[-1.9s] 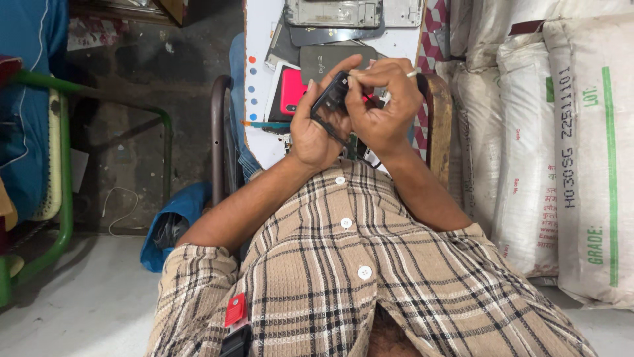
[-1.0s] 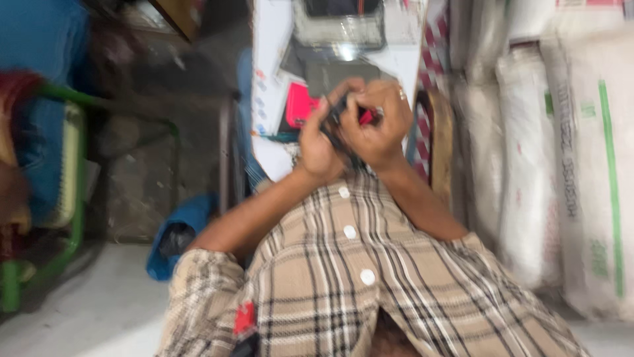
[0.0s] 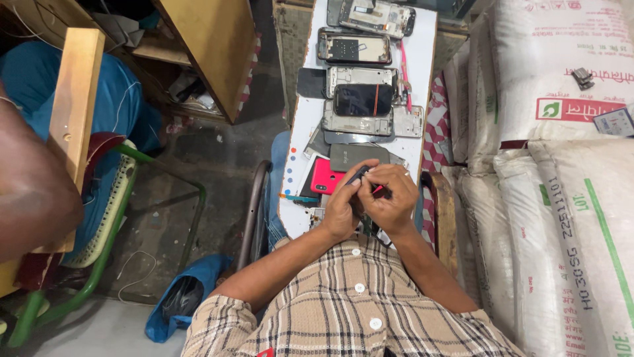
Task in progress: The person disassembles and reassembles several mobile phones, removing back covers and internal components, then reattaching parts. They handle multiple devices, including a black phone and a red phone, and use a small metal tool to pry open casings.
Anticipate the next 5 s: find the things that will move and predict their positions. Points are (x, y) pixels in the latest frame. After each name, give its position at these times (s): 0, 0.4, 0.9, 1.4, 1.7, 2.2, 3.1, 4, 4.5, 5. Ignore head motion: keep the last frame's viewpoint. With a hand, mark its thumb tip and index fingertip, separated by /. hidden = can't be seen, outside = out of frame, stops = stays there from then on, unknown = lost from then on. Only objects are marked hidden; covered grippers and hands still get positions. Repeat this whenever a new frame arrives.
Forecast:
black phone midframe: (359, 188) (360, 189) (364, 190) (362, 185) (362, 187) (362, 194) (369, 199) (401, 205) (413, 205) (413, 204)
left hand: (357, 183)/(374, 162) (355, 182)/(372, 166) (358, 184)/(374, 166) (354, 182)/(371, 164) (354, 186)/(372, 169) (322, 175)/(371, 171) (343, 172)/(357, 160) (359, 187)/(379, 189) (374, 206)/(382, 200) (375, 206)/(382, 204)
right hand: (366, 177)/(374, 178) (364, 178)/(373, 179) (375, 171)/(384, 171) (370, 178)/(376, 174) (370, 177)/(376, 178) (367, 179)/(374, 180) (406, 182)/(407, 178) (443, 181)/(445, 178) (455, 172)/(458, 170) (451, 168)/(454, 166)

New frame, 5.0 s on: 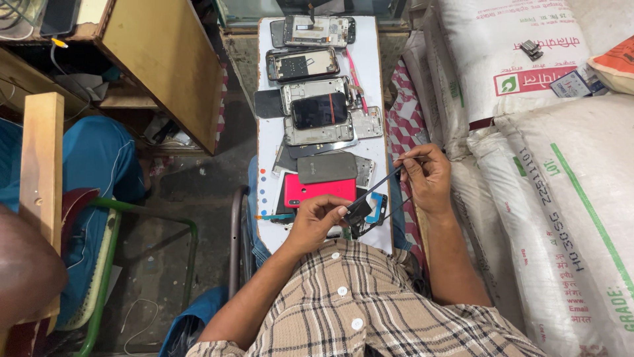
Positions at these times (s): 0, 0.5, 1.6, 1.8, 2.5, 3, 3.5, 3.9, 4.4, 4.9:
black phone midframe: (378, 199) (378, 199) (331, 186) (329, 185) (330, 191) (340, 207) (328, 211) (326, 205) (338, 213) (341, 216)
left hand: (343, 209)/(350, 205) (344, 212)/(348, 206) (307, 179)/(343, 173) (306, 174)/(344, 172) (316, 180)/(348, 176) (330, 198)/(349, 181) (329, 219)/(335, 181) (338, 230)/(326, 183) (344, 244)/(327, 186) (313, 211)/(322, 200)
right hand: (406, 158)/(408, 155) (402, 158)/(403, 156) (381, 167)/(384, 163) (341, 195)/(345, 190) (332, 187)/(336, 180) (350, 159)/(354, 154) (552, 171)/(548, 175) (378, 197)/(372, 195) (381, 192)/(375, 200) (374, 190)/(375, 199)

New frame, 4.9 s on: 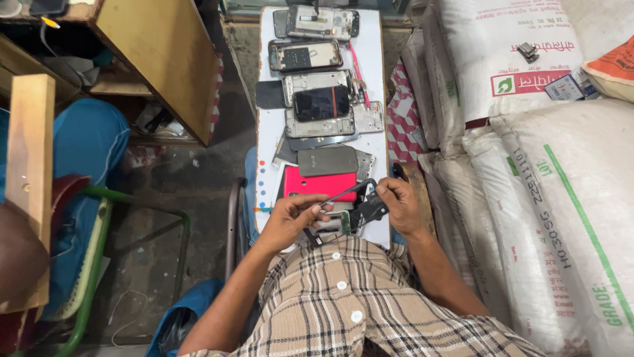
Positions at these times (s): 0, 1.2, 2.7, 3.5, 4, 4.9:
black phone midframe: (345, 211) (348, 193) (344, 191) (338, 198) (335, 202) (331, 204)
left hand: (317, 206)/(326, 194) (323, 193)/(331, 186) (324, 195)/(329, 184) (315, 184)/(327, 185) (320, 183)/(322, 192) (311, 174)/(344, 175)
right hand: (379, 186)/(378, 196) (387, 161)/(385, 164) (379, 171)/(377, 177) (375, 171)/(372, 178) (372, 175)/(370, 180) (356, 169)/(355, 170)

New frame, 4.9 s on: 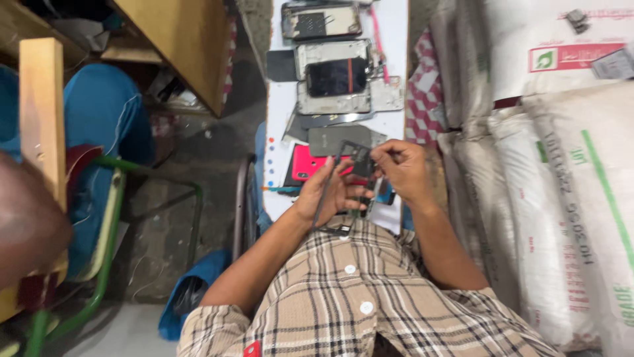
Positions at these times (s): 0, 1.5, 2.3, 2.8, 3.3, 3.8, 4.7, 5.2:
black phone midframe: (345, 188) (347, 178) (342, 168) (348, 173) (339, 176) (329, 181) (343, 178) (330, 183)
small metal pry tool: hidden hidden (383, 168) (385, 155) (387, 153) (387, 146) (386, 156) (392, 158)
left hand: (326, 156)/(360, 158) (349, 185)/(313, 124) (358, 196)/(331, 133) (364, 195)/(350, 147) (370, 196)/(356, 146) (367, 199)/(359, 142) (364, 203)/(362, 151) (363, 203)/(368, 154)
right hand: (373, 152)/(372, 153) (382, 170)/(378, 165) (387, 162)/(387, 155) (385, 156)/(392, 150) (386, 152)/(395, 149) (388, 143)/(397, 141) (386, 151)/(393, 150) (390, 157)/(397, 153)

